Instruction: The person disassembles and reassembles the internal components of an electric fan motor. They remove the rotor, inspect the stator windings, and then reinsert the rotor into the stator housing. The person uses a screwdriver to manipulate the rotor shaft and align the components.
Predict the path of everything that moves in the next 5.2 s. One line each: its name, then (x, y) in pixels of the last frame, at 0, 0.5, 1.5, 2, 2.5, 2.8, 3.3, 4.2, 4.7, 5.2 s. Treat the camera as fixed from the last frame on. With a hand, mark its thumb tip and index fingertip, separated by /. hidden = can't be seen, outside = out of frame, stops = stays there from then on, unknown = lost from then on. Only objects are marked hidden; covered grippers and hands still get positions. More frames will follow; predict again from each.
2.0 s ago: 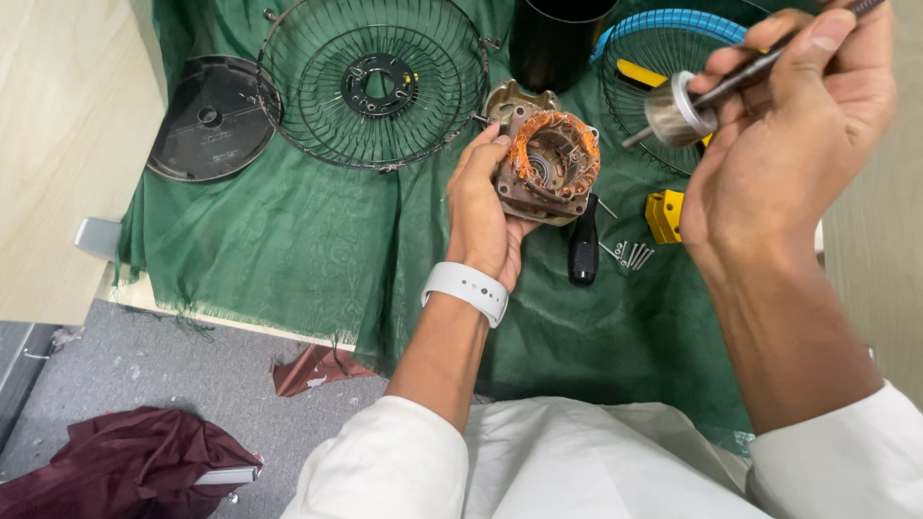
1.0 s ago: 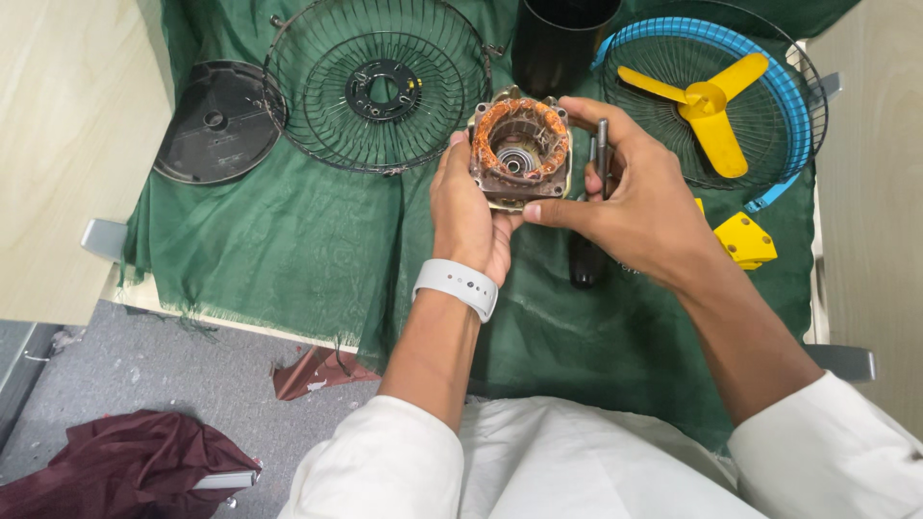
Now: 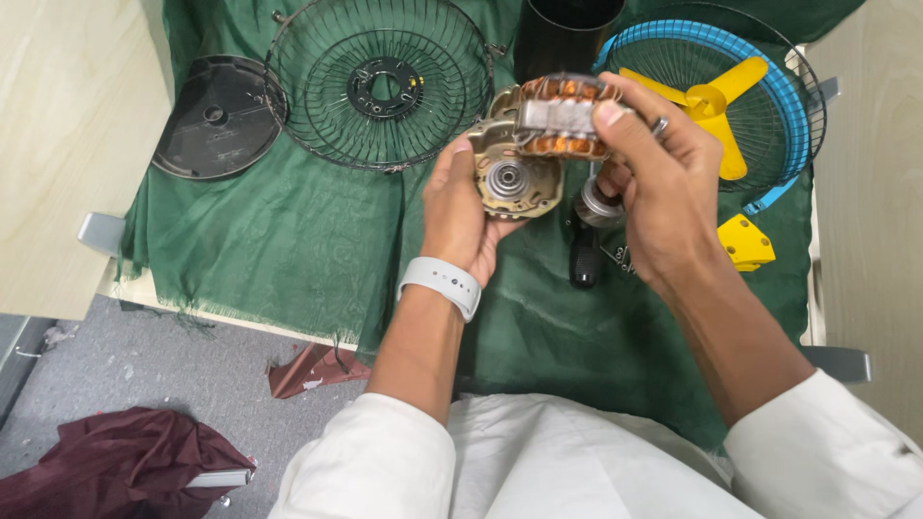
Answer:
copper-wound stator: (564, 117) (547, 164) (542, 144) (520, 138) (532, 150) (539, 150) (542, 146) (539, 148) (519, 163) (530, 184)
metal rotor with shaft: (604, 199) (600, 260) (590, 242) (634, 165) (619, 178) (630, 183) (631, 185) (627, 180) (625, 212) (611, 151)
brass-toned motor end cap with bearing: (512, 174) (521, 185) (538, 179) (518, 168) (523, 170) (526, 169) (530, 165) (528, 170) (515, 187) (525, 205)
left hand: (462, 140)/(494, 124) (469, 124)/(512, 117) (468, 116)/(508, 109) (450, 117)/(492, 108) (467, 129)/(494, 113) (459, 126)/(506, 107) (479, 134)/(501, 105) (485, 112)/(504, 109) (471, 130)/(483, 131) (482, 148)/(497, 148)
right hand: (606, 114)/(598, 87) (594, 113)/(580, 170) (601, 99)/(581, 155) (553, 148)/(572, 144) (526, 215)/(554, 101) (529, 213)/(559, 99) (530, 209)/(562, 89) (533, 213)/(595, 72) (695, 103)/(676, 113) (773, 43)/(706, 75)

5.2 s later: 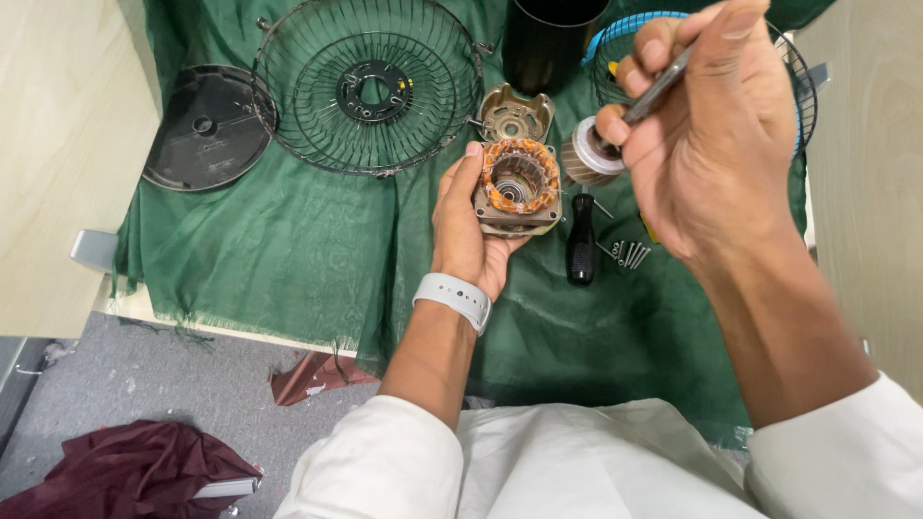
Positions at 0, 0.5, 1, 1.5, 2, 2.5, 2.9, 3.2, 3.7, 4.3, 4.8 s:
copper-wound stator: (519, 183) (535, 190) (528, 190) (528, 189) (538, 183) (534, 186) (534, 188) (530, 191) (537, 188) (536, 186) (539, 195)
metal rotor with shaft: (597, 148) (540, 172) (531, 175) (531, 172) (547, 167) (540, 169) (541, 174) stops
brass-toned motor end cap with bearing: (515, 205) (529, 228) (521, 229) (529, 228) (533, 225) (532, 229) (532, 232) (529, 233) (530, 234) (536, 236) (542, 235)
left hand: (469, 149)/(485, 148) (482, 151)/(507, 144) (483, 151)/(501, 144) (519, 176)/(489, 144) (532, 176)/(500, 139) (532, 183)/(502, 143) (530, 188)/(500, 145) (522, 183)/(498, 147) (509, 164)/(502, 142) stops
right hand: (755, 34)/(690, 69) (576, 88)/(582, 105) (551, 139)/(557, 110) (542, 148)/(544, 130) (573, 136)/(569, 127) (567, 134)/(556, 117) (563, 144)/(559, 130) (553, 155)/(551, 133) (557, 174)/(532, 167) (554, 174)/(537, 159) (545, 149)/(548, 116)

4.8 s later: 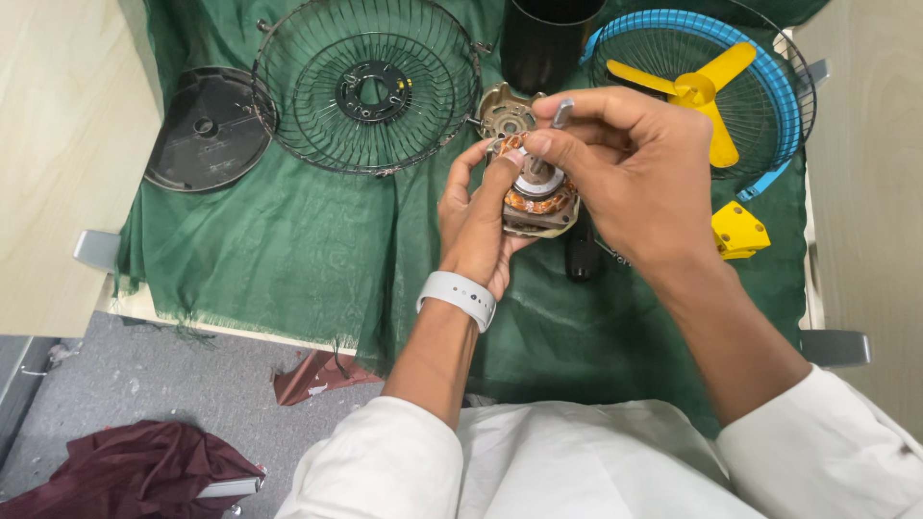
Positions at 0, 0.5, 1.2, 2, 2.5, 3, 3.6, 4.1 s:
copper-wound stator: (537, 190) (541, 197) (547, 182) (555, 181) (552, 196) (536, 176) (532, 184) (541, 192)
metal rotor with shaft: (538, 173) (547, 183) (561, 172) (575, 174) (567, 188) (546, 172) (532, 181) (543, 191)
brass-toned motor end cap with bearing: (539, 231) (537, 240) (546, 231) (527, 184) (532, 202) (514, 183) (533, 232) (544, 241)
left hand: (510, 154)/(495, 140) (526, 169)/(516, 146) (556, 185)/(513, 144) (582, 199)/(545, 145) (583, 217)/(550, 159) (563, 189)/(524, 143) (512, 177)/(495, 150) (528, 184)/(510, 154)
right hand: (542, 144)/(544, 111) (563, 147)/(548, 128) (586, 136)/(595, 123) (663, 76)/(674, 178) (621, 102)/(651, 184) (590, 82)/(578, 169) (570, 177)/(544, 154) (558, 184)/(552, 159)

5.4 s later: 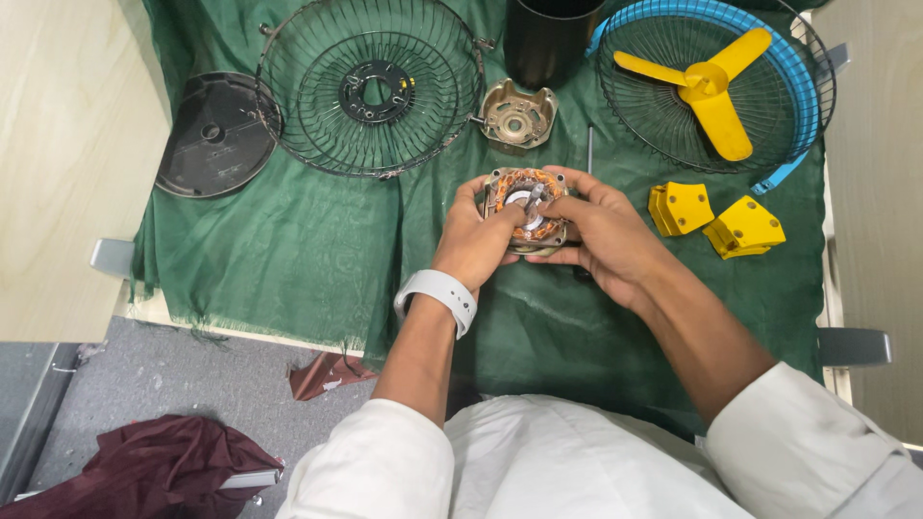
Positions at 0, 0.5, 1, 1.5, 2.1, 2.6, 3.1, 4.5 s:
left hand: (520, 208)/(491, 179) (508, 212)/(493, 185) (504, 218)/(482, 195) (515, 203)/(484, 190) (512, 214)/(485, 197) (518, 215)/(488, 196) (512, 216)/(487, 197) (508, 186)/(507, 180)
right hand: (545, 204)/(538, 176) (536, 213)/(532, 182) (531, 214)/(531, 178) (545, 197)/(539, 177) (542, 210)/(539, 180) (544, 208)/(540, 181) (539, 213)/(539, 182) (552, 182)/(517, 187)

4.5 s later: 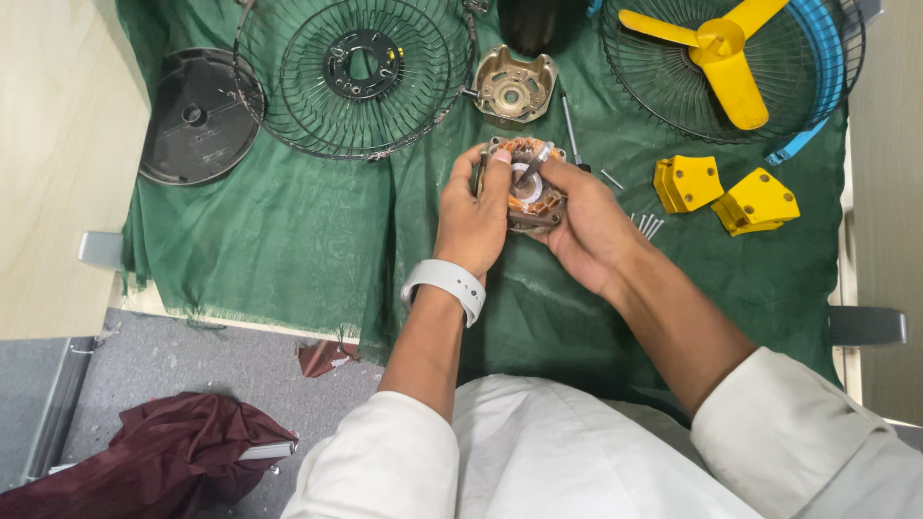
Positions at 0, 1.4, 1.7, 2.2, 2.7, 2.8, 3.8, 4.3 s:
copper-wound stator: (526, 182) (511, 197) (513, 194) (516, 189) (514, 189) (514, 189) (529, 191) (529, 190)
metal rotor with shaft: (525, 182) (510, 198) (513, 196) (514, 189) (511, 189) (512, 189) (526, 189) (524, 189)
brass-toned motor end cap with bearing: (531, 226) (516, 239) (519, 236) (524, 230) (522, 230) (522, 230) (530, 231) (529, 231)
vented metal motor end cover: (513, 87) (513, 87) (513, 87) (513, 87) (507, 79) (508, 80) (601, 114) (619, 116)
left hand: (503, 154)/(504, 147) (479, 178)/(485, 166) (484, 175)/(484, 170) (484, 164)/(483, 163) (482, 164)/(483, 164) (482, 163)/(484, 163) (488, 164)/(501, 152) (486, 164)/(508, 152)
right hand: (550, 148)/(514, 155) (529, 164)/(515, 172) (531, 157)/(509, 176) (549, 105)/(553, 116) (534, 101)/(536, 114) (536, 102)/(538, 114) (623, 144)/(608, 104) (672, 119)/(620, 95)

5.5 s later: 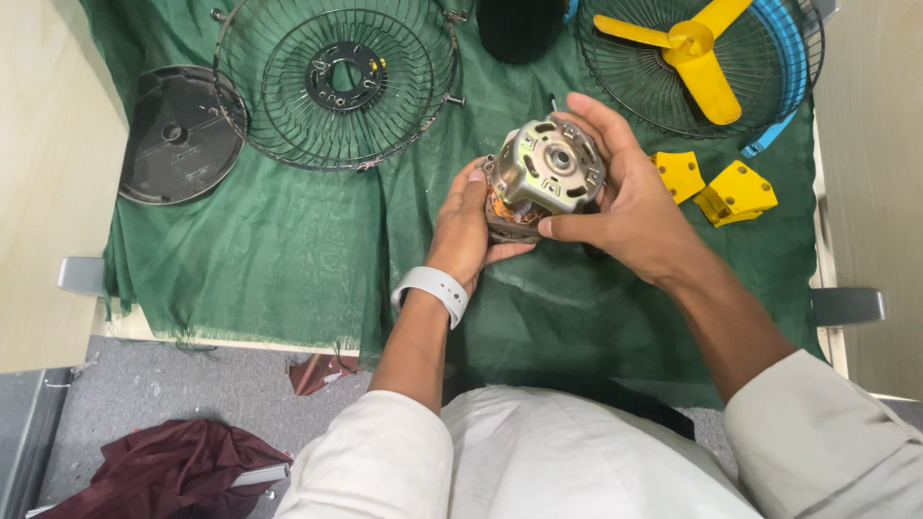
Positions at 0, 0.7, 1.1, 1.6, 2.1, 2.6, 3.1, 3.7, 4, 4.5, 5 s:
metal rotor with shaft: hidden (517, 175) (509, 184) (513, 188) (511, 190) (524, 191) (520, 196) (509, 197) stops
vented metal motor end cover: (551, 167) (513, 183) (503, 192) (507, 192) (505, 196) (516, 196) (513, 200) stops
left hand: (476, 170)/(492, 158) (463, 177)/(490, 163) (435, 166)/(495, 166) (452, 167)/(500, 170) (451, 171)/(489, 172) (461, 177)/(485, 173) (459, 172)/(484, 179) (450, 176)/(475, 179) stops
right hand: (549, 234)/(566, 105) (524, 251)/(516, 121) (510, 253)/(512, 136) (513, 252)/(520, 140) (517, 253)/(524, 150) (527, 255)/(524, 151) (518, 256)/(521, 153) (551, 187)/(534, 153) (549, 183)/(525, 161) (547, 179)/(536, 177) (552, 181)/(536, 185)

